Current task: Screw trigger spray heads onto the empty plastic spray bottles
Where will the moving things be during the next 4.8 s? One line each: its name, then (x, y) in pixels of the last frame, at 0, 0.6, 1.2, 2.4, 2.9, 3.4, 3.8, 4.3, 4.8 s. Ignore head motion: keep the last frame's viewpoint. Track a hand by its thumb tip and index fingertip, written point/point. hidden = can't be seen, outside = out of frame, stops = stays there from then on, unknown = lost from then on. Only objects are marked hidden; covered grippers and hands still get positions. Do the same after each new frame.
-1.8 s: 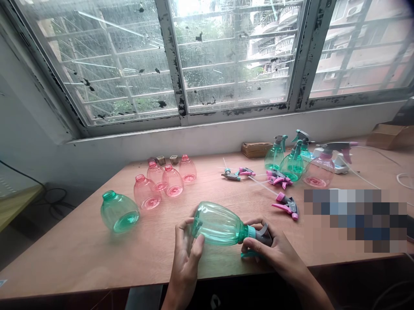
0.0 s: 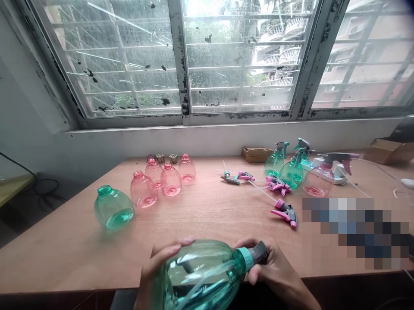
green spray bottle with grey and teal trigger head: (208, 272) (267, 204) (308, 182) (303, 183) stops
translucent pink plastic bottle: (187, 170) (187, 170) (187, 170) (187, 170) (187, 170) (187, 170) (190, 171) (197, 190) (195, 244)
pink and grey trigger spray head: (285, 214) (285, 214) (285, 214) (285, 214) (285, 214) (285, 214) (285, 214) (282, 217) (282, 228)
left hand: (173, 307)/(177, 255) (228, 256)/(223, 218) (217, 251)/(231, 242) (220, 239)/(224, 225) (154, 194)/(133, 184) (170, 155)/(163, 146) (195, 157)/(191, 150) (208, 180)/(204, 167) (207, 253)/(191, 220)
right hand: (245, 280)/(235, 253) (292, 194)/(283, 197) (312, 164)/(311, 174) (323, 173)/(337, 175) (279, 217)/(279, 209) (274, 220)/(278, 208) (273, 219)/(279, 208) (280, 220)/(279, 219) (279, 226)/(278, 212)

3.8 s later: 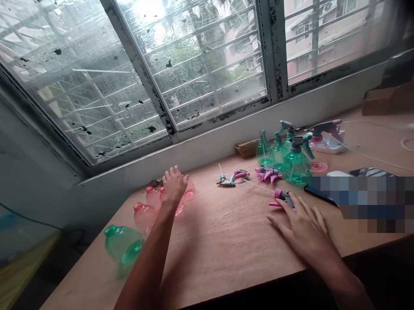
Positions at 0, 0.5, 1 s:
translucent pink plastic bottle: (188, 188) (196, 206) (203, 262)
pink and grey trigger spray head: (284, 199) (282, 209) (285, 220)
left hand: (186, 175)/(181, 169) (200, 194)/(194, 183) (207, 270)/(186, 241)
right hand: (272, 214)/(277, 201) (277, 213)/(279, 212) (278, 221)/(276, 205)

